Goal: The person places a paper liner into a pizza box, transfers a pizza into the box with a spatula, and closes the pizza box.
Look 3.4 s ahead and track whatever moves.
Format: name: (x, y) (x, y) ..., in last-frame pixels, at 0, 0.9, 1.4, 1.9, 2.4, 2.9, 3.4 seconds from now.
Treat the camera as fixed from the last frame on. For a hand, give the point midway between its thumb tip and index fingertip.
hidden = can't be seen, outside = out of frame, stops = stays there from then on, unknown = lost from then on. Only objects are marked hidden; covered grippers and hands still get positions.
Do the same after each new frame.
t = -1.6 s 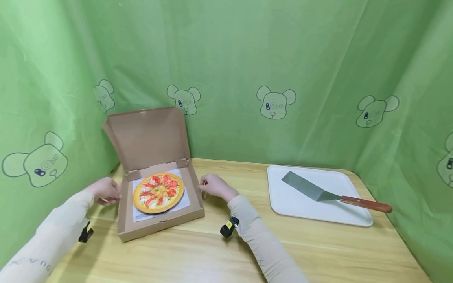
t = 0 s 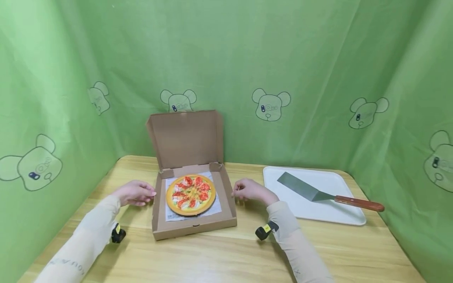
cardboard pizza box: (190, 175) (210, 175) (219, 174) (225, 174) stops
left hand: (168, 193) (186, 191) (194, 187) (200, 184) (200, 174) (198, 145) (201, 123)
right hand: (245, 195) (263, 195) (270, 199) (275, 202) (274, 193) (276, 160) (276, 132)

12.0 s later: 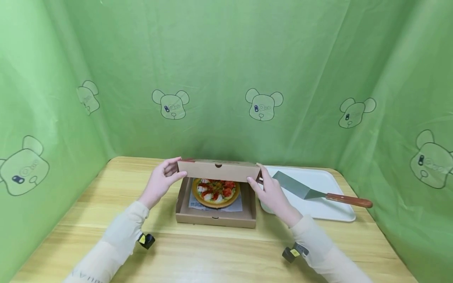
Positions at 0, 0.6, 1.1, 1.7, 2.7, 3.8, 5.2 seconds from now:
left hand: (195, 164) (195, 175) (195, 180) (195, 186) (196, 192) (196, 196) (185, 191)
right hand: (263, 170) (262, 180) (262, 184) (260, 191) (258, 199) (257, 204) (268, 193)

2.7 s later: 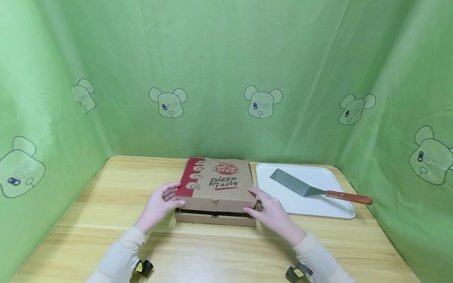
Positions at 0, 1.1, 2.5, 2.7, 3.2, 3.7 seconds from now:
left hand: (195, 191) (195, 195) (184, 191) (186, 192) (189, 195) (189, 197)
right hand: (257, 198) (257, 203) (268, 192) (266, 194) (266, 197) (265, 200)

